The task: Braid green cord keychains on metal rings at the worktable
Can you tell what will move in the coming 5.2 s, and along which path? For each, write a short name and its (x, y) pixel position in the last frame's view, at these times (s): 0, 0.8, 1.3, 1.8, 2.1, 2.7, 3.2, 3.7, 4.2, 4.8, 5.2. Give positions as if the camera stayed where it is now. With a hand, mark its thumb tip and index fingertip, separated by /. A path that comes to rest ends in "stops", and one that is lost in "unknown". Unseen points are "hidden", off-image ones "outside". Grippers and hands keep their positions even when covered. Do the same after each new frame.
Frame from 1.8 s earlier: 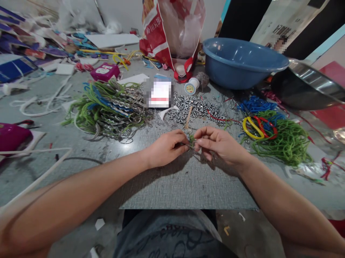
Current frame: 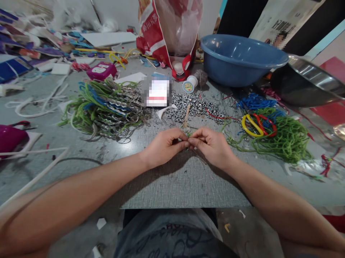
left hand: (188, 143)/(188, 146) (185, 141)/(185, 144) (184, 147)/(187, 150) (183, 147)/(187, 151) (183, 147)/(187, 150) (178, 143)/(184, 144) (181, 151)/(192, 137) (183, 154)/(187, 126) (187, 159)/(189, 130) (187, 161)/(189, 136) (186, 163)/(185, 138)
right hand: (188, 140)/(190, 142) (187, 152)/(187, 149) (190, 152)/(191, 148) (192, 148)/(191, 145) (191, 155)/(192, 156) (193, 174)/(198, 180) (193, 181)/(193, 185) (192, 182)/(189, 186) (191, 154)/(182, 152) (190, 151)/(182, 131) (188, 153)/(185, 136)

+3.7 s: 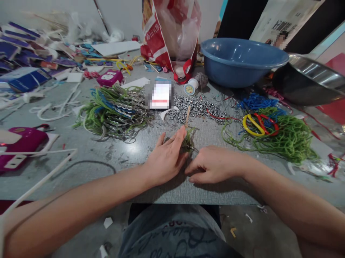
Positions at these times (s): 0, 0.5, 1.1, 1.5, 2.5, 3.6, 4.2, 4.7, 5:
left hand: (184, 153)/(187, 127) (188, 158)/(189, 130) (188, 160)/(189, 136) (187, 162)/(186, 138) (179, 160)/(157, 135) (182, 142)/(182, 145) (174, 146)/(180, 146) (176, 143)/(181, 142) (186, 150)/(179, 146)
right hand: (192, 179)/(190, 183) (192, 152)/(183, 151) (191, 150)/(183, 131) (190, 152)/(186, 136) (195, 150)/(213, 133) (192, 140)/(190, 142) (198, 143)/(196, 144) (194, 147)/(195, 146) (197, 153)/(199, 157)

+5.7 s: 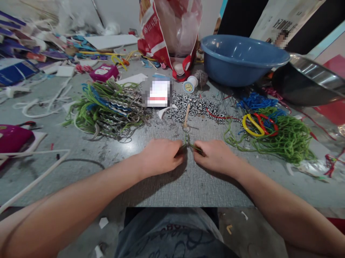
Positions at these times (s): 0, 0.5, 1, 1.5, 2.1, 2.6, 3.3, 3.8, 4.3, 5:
left hand: (182, 153)/(176, 153) (175, 145)/(172, 145) (179, 149)/(174, 150) (175, 158)/(173, 161) (180, 143)/(170, 149) (175, 138)/(172, 139) (177, 140)/(176, 141) (179, 148)/(180, 146) (179, 146)/(180, 144) (178, 145)/(184, 144)
right hand: (194, 153)/(197, 155) (197, 145)/(197, 147) (195, 150)/(196, 151) (199, 157)/(199, 162) (191, 152)/(201, 155) (217, 114)/(212, 114) (200, 127)/(199, 129) (185, 151)/(189, 152) (189, 145)/(191, 147) (189, 147)/(190, 146)

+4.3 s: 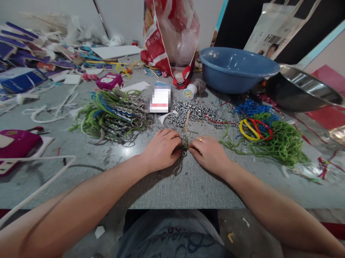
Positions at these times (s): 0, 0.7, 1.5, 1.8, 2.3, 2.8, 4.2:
left hand: (179, 149)/(180, 148) (179, 149)/(185, 148) (180, 149)/(180, 149) (179, 147)/(180, 149) (182, 146)/(182, 150) (171, 143)/(179, 143) (191, 150)/(185, 152)
right hand: (189, 148)/(191, 150) (189, 151)/(190, 150) (183, 156)/(190, 155) (187, 149)/(185, 147) (187, 149)/(186, 152) (197, 141)/(192, 142) (199, 137)/(201, 138)

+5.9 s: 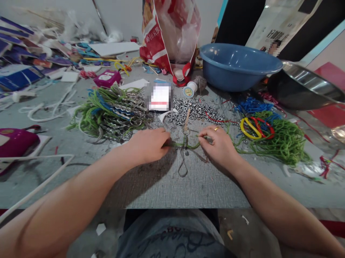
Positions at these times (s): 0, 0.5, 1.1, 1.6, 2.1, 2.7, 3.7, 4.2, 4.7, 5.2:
left hand: (167, 146)/(165, 145) (180, 140)/(177, 145) (180, 139)/(182, 132) (184, 149)/(187, 149) (186, 149)/(187, 152) (186, 147)/(184, 153) (176, 151)/(176, 154) (177, 152)/(176, 155) (181, 151)/(178, 155) (184, 155)/(182, 152)
right hand: (200, 138)/(197, 140) (192, 144)/(190, 145) (188, 150)/(187, 154) (188, 145)/(192, 154) (193, 137)/(197, 156) (191, 144)/(193, 152) (190, 152)/(190, 154) (188, 153)/(187, 154) (187, 151)/(187, 154) (190, 151)/(191, 154)

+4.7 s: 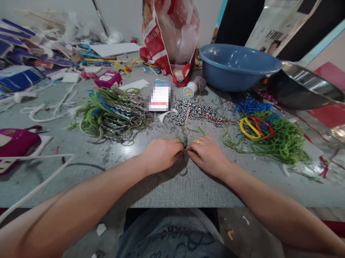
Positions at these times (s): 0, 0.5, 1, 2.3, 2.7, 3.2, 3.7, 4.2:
left hand: (180, 151)/(178, 155) (183, 155)/(181, 152) (184, 154)/(183, 151) (186, 145)/(184, 139) (184, 142)/(181, 147) (186, 143)/(177, 154) (182, 154)/(181, 156) (181, 154)/(181, 155)
right hand: (186, 151)/(187, 154) (190, 151)/(191, 154) (206, 145)/(207, 150) (196, 135)/(194, 139) (192, 140)/(188, 137) (188, 143)/(185, 146) (190, 151)/(190, 154) (190, 152)/(190, 154)

